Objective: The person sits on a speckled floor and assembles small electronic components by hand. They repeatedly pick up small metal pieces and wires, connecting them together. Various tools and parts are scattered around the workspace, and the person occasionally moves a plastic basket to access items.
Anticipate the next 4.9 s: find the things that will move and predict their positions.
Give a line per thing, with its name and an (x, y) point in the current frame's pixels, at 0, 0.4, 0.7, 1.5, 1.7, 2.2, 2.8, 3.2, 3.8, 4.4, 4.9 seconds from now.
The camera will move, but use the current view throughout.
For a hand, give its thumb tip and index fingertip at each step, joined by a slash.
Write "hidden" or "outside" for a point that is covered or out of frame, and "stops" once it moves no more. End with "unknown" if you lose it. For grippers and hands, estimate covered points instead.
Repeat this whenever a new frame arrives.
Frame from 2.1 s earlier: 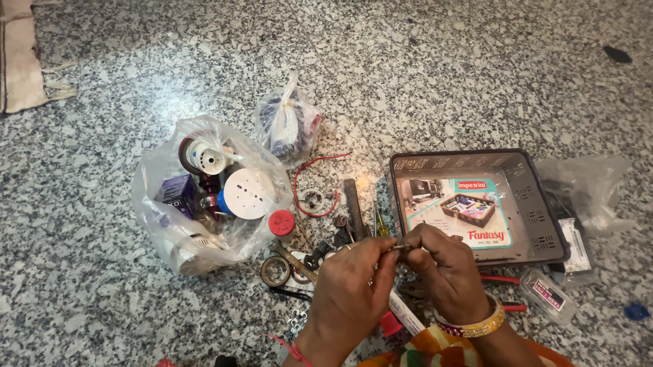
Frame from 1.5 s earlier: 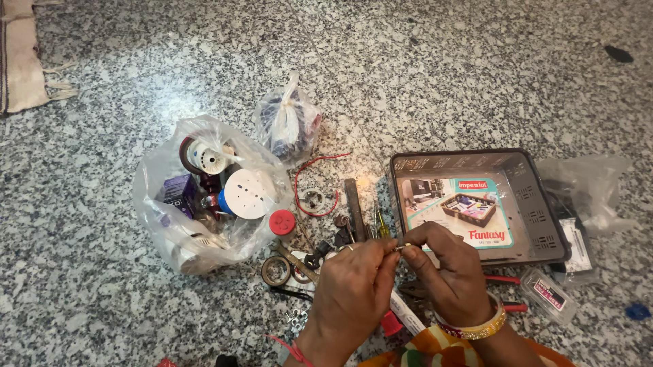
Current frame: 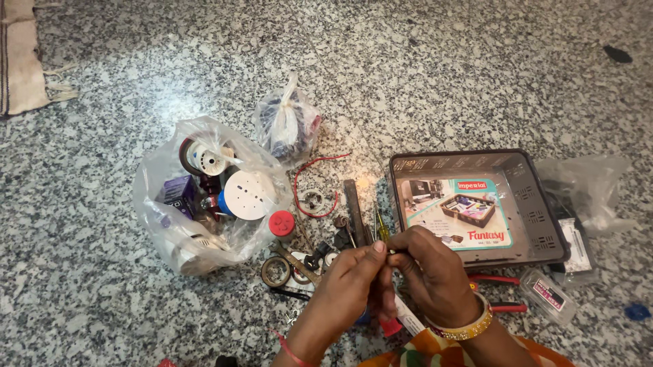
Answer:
small metal screw piece: (392, 251) (398, 240) (401, 233) (410, 217) (418, 211) (440, 198) (367, 230) hidden hidden hidden hidden
left hand: (379, 242)/(387, 280) (388, 252)/(391, 280) (391, 259)/(379, 285) (322, 240)/(323, 239) (317, 233)/(322, 235) (307, 221)/(314, 227) (272, 208)/(292, 221) (235, 209)/(256, 204) (229, 208)/(252, 201) (234, 205)/(257, 198) (283, 205)/(294, 199)
right hand: (394, 255)/(392, 246) (392, 258)/(400, 264) (395, 260)/(400, 271) (418, 215)/(413, 219) (426, 209)/(420, 211) (452, 197)/(443, 203) (369, 235)/(369, 227) (316, 231)/(329, 230) (316, 201)/(323, 201) (318, 206)/(325, 203) (380, 204)/(385, 197)

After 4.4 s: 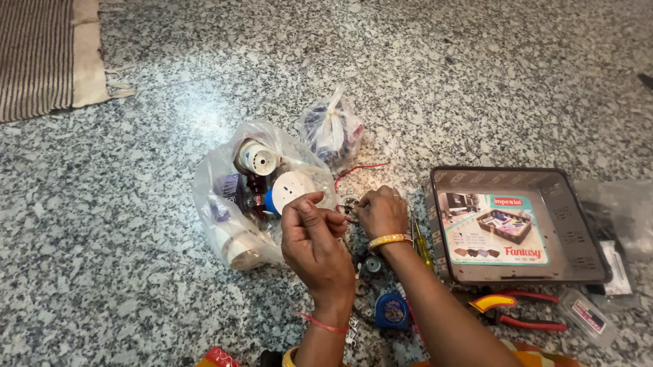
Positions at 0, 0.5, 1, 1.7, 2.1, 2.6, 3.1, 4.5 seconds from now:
brown plastic basket with label: (516, 225) (516, 225) (491, 212) (506, 167) (521, 161) (513, 156) (510, 151) (497, 179)
thin dark metal rod: (500, 265) (500, 265) (500, 265) (500, 265) (500, 265) (500, 265) hidden (524, 264)
left hand: (304, 203)/(321, 198) (346, 205)/(352, 201) (412, 231)/(404, 219) (409, 240)/(396, 224) (400, 248)/(404, 236) (388, 232)/(401, 223) (384, 228)/(396, 220) (433, 252)/(430, 228)
right hand: (357, 210)/(363, 208) (426, 210)/(430, 204) (547, 248)/(535, 258) (540, 231)/(538, 223) (547, 232)/(548, 222) (538, 225)/(540, 214) (542, 220)/(537, 213) (490, 253)/(486, 245)

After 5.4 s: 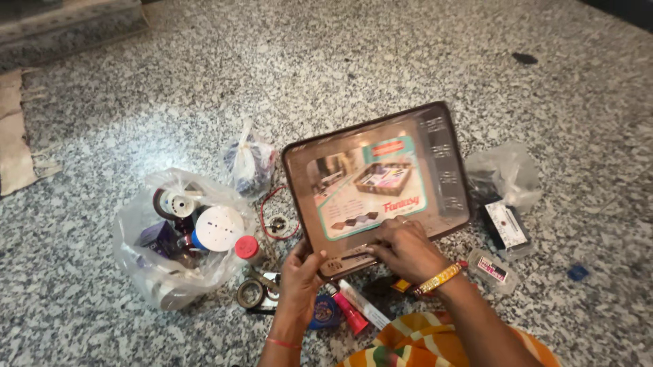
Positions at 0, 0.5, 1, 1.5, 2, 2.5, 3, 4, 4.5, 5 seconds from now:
brown plastic basket with label: (375, 189) (356, 186) (265, 157) (243, 158) (262, 156) (283, 159) (266, 154) (317, 154) (335, 157) (345, 164)
thin dark metal rod: (359, 254) (366, 253) (390, 206) (374, 232) (354, 241) (354, 241) (359, 243) (513, 258) (569, 264) (616, 288)
left hand: (323, 251)/(322, 232) (313, 248)/(315, 238) (266, 247)/(257, 235) (253, 249)/(243, 236) (262, 246)/(255, 234) (269, 250)/(262, 230) (264, 246)/(255, 231) (343, 232)/(339, 212) (372, 242)/(364, 221) (324, 266)/(315, 236)
right hand: (371, 250)/(374, 246) (378, 246)/(376, 239) (403, 215)/(402, 216) (389, 237)/(392, 238) (384, 232)/(386, 230) (388, 223)/(389, 218) (371, 258)/(379, 257) (526, 229)/(521, 233) (546, 272)/(539, 275) (542, 192)/(551, 183)

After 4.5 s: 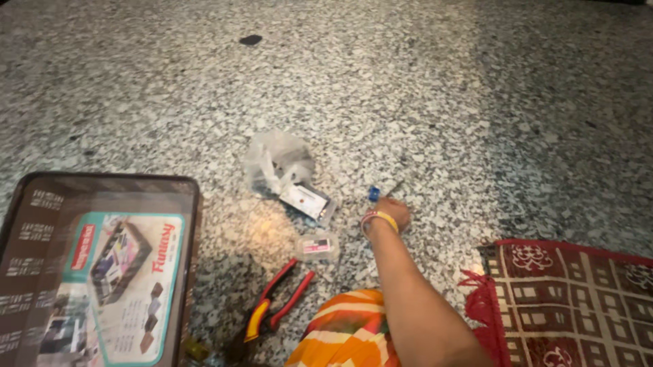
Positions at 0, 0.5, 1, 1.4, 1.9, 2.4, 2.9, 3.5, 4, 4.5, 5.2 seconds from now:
brown plastic basket with label: (102, 277) (114, 280) (174, 268) (151, 281) (167, 282) (177, 283) (165, 284) (440, 160) (536, 159) (536, 158) (512, 163)
thin dark metal rod: (394, 189) (413, 165) stops
left hand: (213, 321)/(200, 301) outside outside outside outside outside outside (329, 210)/(333, 190) (387, 205)/(405, 196) (348, 219)/(382, 211) (360, 233)/(393, 221)
right hand: (391, 200)/(390, 205) (306, 175)/(314, 158) (306, 170)/(298, 176) (269, 220)/(250, 217) (283, 235)/(259, 231) (295, 252)/(273, 237) (322, 261)/(289, 245) (551, 221)/(507, 208) (637, 245)/(599, 210) (606, 238)/(602, 193) (552, 236)/(560, 200)

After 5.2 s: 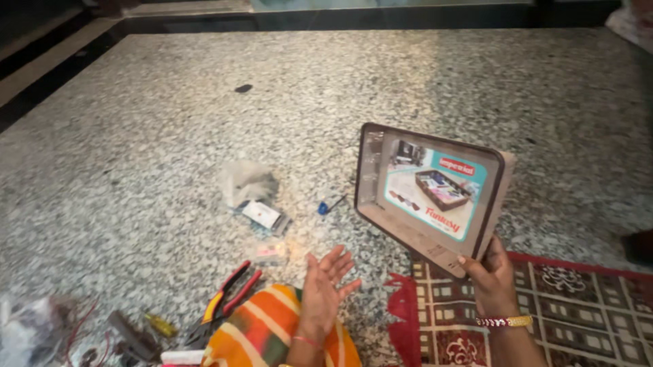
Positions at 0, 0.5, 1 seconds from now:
brown plastic basket with label: (431, 197) (428, 180) (419, 191)
right hand: (464, 257)/(473, 227) (450, 245)/(477, 200) (440, 252)/(454, 205)

